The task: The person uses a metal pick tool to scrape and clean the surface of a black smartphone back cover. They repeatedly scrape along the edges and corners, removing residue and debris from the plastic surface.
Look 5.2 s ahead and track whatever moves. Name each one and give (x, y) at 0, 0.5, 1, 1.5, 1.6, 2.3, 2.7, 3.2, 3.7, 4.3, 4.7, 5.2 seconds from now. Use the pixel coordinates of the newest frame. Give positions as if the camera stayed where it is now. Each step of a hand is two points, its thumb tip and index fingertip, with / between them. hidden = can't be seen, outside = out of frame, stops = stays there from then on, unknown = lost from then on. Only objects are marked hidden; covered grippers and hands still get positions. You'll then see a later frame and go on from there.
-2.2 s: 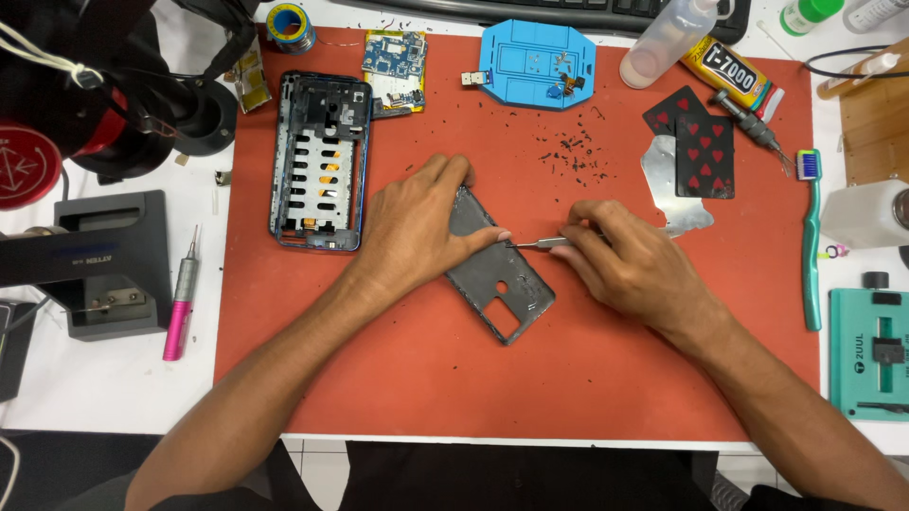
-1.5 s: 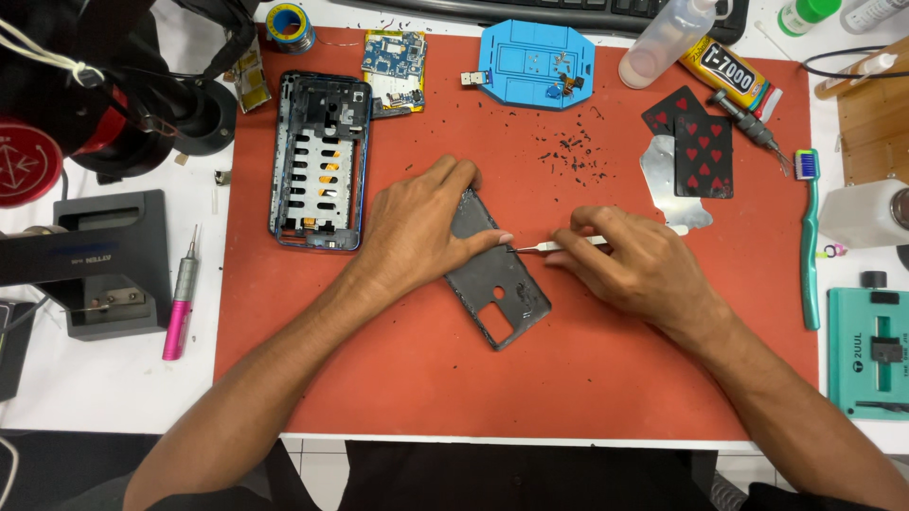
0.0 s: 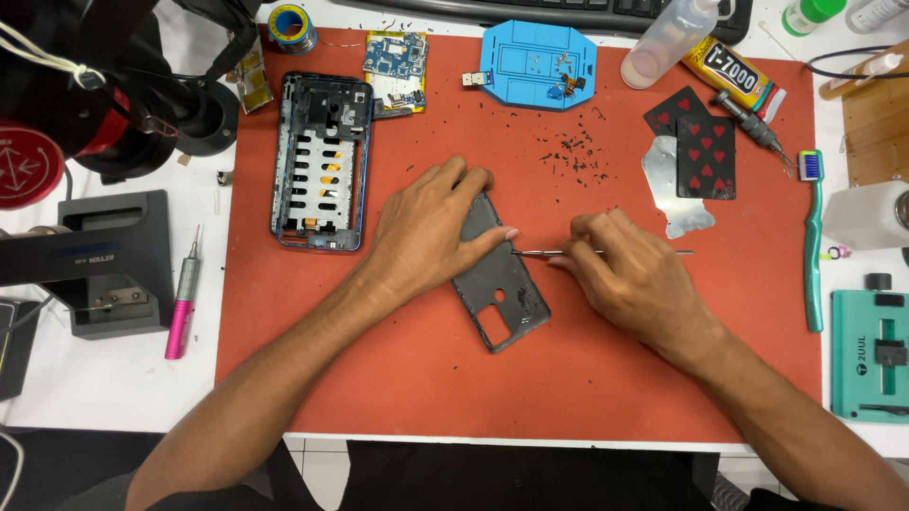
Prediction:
right hand: (556, 248)/(573, 253) (564, 242)/(580, 252) (567, 253)/(579, 258) (549, 259)/(573, 254) (558, 256)/(568, 254) (570, 241)/(582, 266) (573, 239)/(584, 265) (570, 246)/(580, 259) (561, 249)/(571, 254) (560, 248)/(574, 250) (559, 239)/(563, 229) (554, 235)/(562, 235)

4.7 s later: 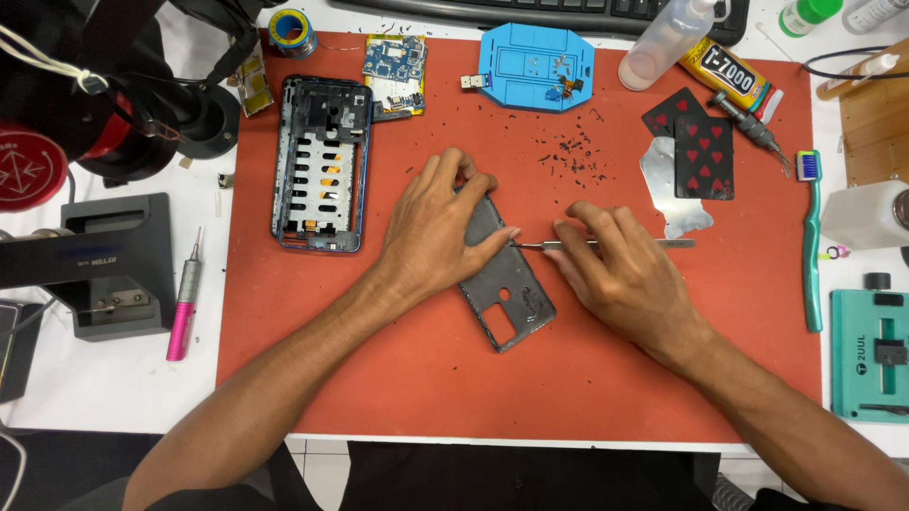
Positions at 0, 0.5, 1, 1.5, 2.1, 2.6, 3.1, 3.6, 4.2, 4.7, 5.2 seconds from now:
metal tweezers pick tool: (605, 244) (601, 237) (607, 245) (624, 267) (609, 285) (609, 284) (608, 278) (608, 285) (602, 291) hidden hidden
left hand: (507, 232)/(489, 189) (508, 234)/(491, 191) (524, 245)/(527, 206) (535, 281)/(521, 272) (539, 306)/(510, 310) (521, 307)/(517, 296) (514, 309)/(513, 306) (527, 314)/(507, 311) (536, 304)/(508, 308) (530, 290)/(507, 302) (532, 280)/(515, 295)
right hand: (557, 240)/(561, 230) (552, 236)/(560, 236) (559, 238)/(550, 232) (553, 277)/(560, 265) (542, 302)/(569, 299) (545, 299)/(567, 297) (544, 300)/(555, 291) (544, 304)/(562, 297) (542, 298)/(569, 310) (545, 284)/(572, 311) (556, 276)/(565, 314)

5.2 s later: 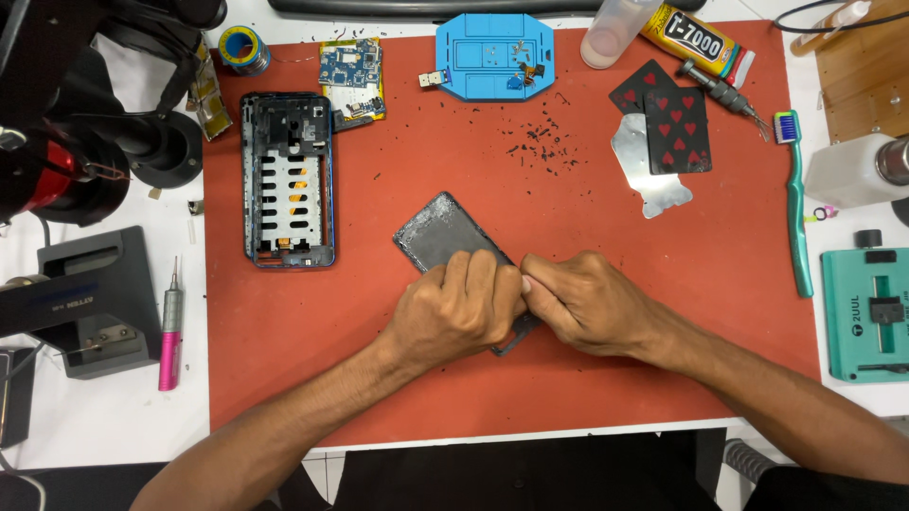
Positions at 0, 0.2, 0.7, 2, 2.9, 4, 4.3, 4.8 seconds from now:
left hand: (501, 281)/(487, 296) (498, 275)/(490, 289) (490, 263)/(487, 279) (493, 263)/(482, 277) (496, 271)/(491, 267) (491, 242)/(486, 236) (496, 239)/(501, 242) (506, 243)/(509, 242)
right hand: (528, 272)/(543, 308) (531, 270)/(530, 303) (522, 259)/(543, 301) (519, 257)/(532, 299) (525, 261)/(517, 255) (544, 236)/(553, 252) (525, 248)/(516, 236) (533, 248)/(527, 244)

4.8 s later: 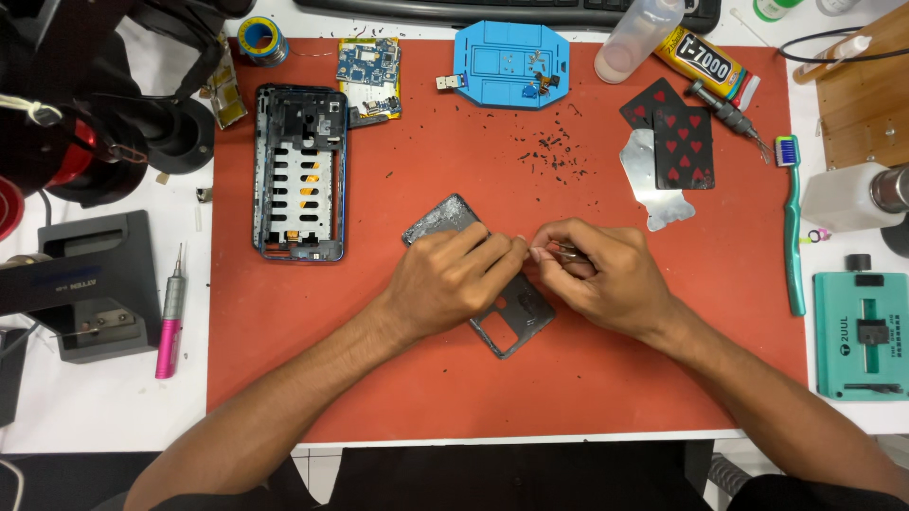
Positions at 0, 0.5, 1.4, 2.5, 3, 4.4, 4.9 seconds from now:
black phone back cover: (477, 275) (477, 276) (494, 267) stops
metal tweezers pick tool: (582, 260) (607, 173) (569, 271) (574, 236) (572, 230) (572, 212) (572, 208)
left hand: (517, 246)/(520, 246) (447, 202)/(428, 205) (471, 235)/(456, 223) (467, 268)/(461, 231) stops
right hand: (542, 253)/(536, 248) (580, 164)/(575, 153) (528, 258)/(530, 256) (521, 226)/(523, 241) (522, 223)/(518, 238) (530, 215)/(517, 217) (532, 213)/(532, 210)

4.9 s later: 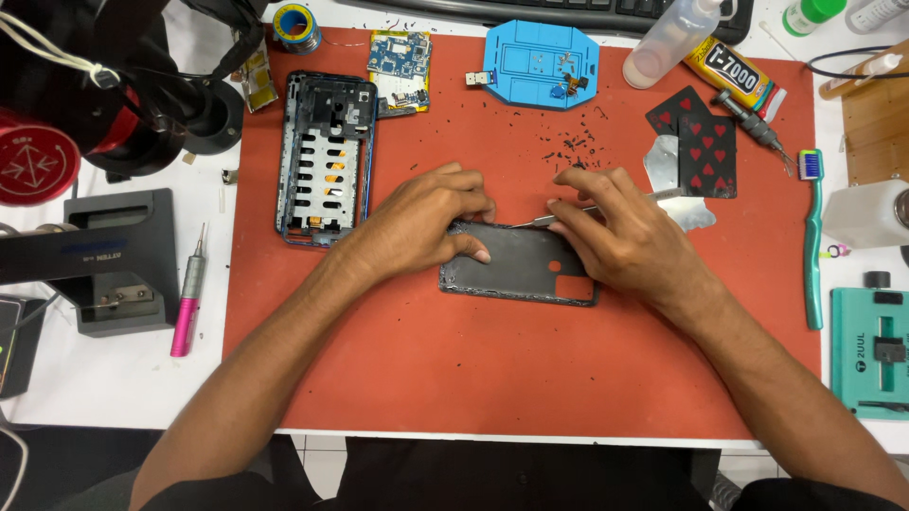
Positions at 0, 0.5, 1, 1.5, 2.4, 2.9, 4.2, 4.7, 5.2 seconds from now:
black phone back cover: (518, 264) (518, 264) (519, 264) (518, 264) (499, 291) stops
metal tweezers pick tool: (598, 209) (597, 209) (596, 208) (594, 213) (591, 231) (590, 235) stops
left hand: (489, 261)/(483, 228) (488, 259)/(484, 228) (487, 259)/(483, 227) (487, 259)/(485, 226) (481, 226)/(499, 236) (480, 230)/(454, 211) (490, 228)/(468, 202) (489, 227)/(469, 203) (491, 229)/(463, 198)
right hand: (557, 212)/(557, 209) (555, 214)/(560, 208) (556, 209)/(559, 207) (553, 214)/(560, 210) (561, 230)/(571, 229) (558, 234)/(568, 233) (546, 240)/(562, 244) stops

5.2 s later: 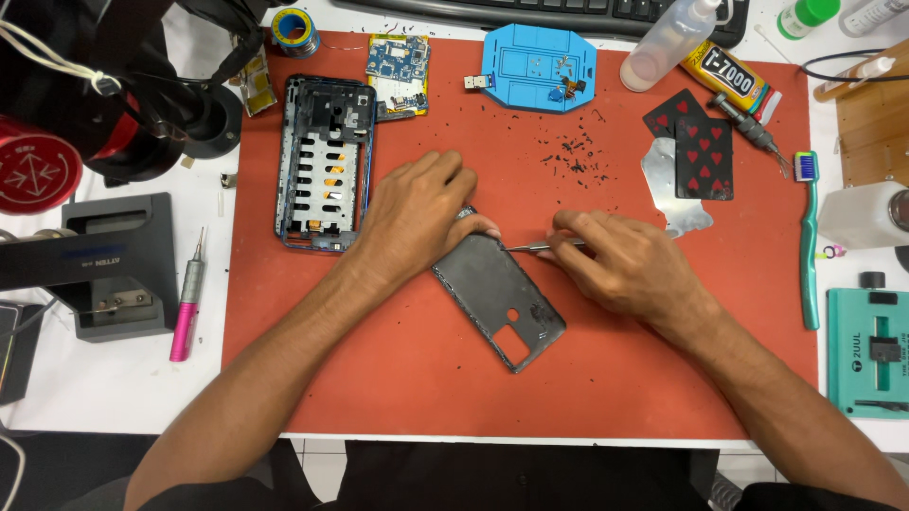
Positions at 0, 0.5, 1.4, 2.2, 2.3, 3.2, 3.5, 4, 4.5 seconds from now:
black phone back cover: (493, 291) (491, 291) (500, 289) (483, 296) (481, 296) (484, 271) stops
metal tweezers pick tool: (592, 240) (590, 233) (590, 257) (584, 239) (585, 246) (605, 227) (602, 232) (601, 224) (600, 220)
left hand: (492, 230)/(463, 200) (489, 230)/(456, 199) (491, 230)/(460, 195) (494, 306)/(473, 222) (494, 320)/(473, 221) (516, 351)/(505, 216) (507, 295)/(511, 210) (505, 288)/(506, 214) (506, 288)/(504, 215)
right hand: (548, 245)/(562, 244) (535, 242)/(560, 229) (535, 254)/(549, 240) (553, 245)/(559, 240) (555, 246)/(568, 250) (564, 235)/(576, 218) (568, 230)/(584, 233) (554, 226)/(569, 212) (549, 226)/(562, 206)

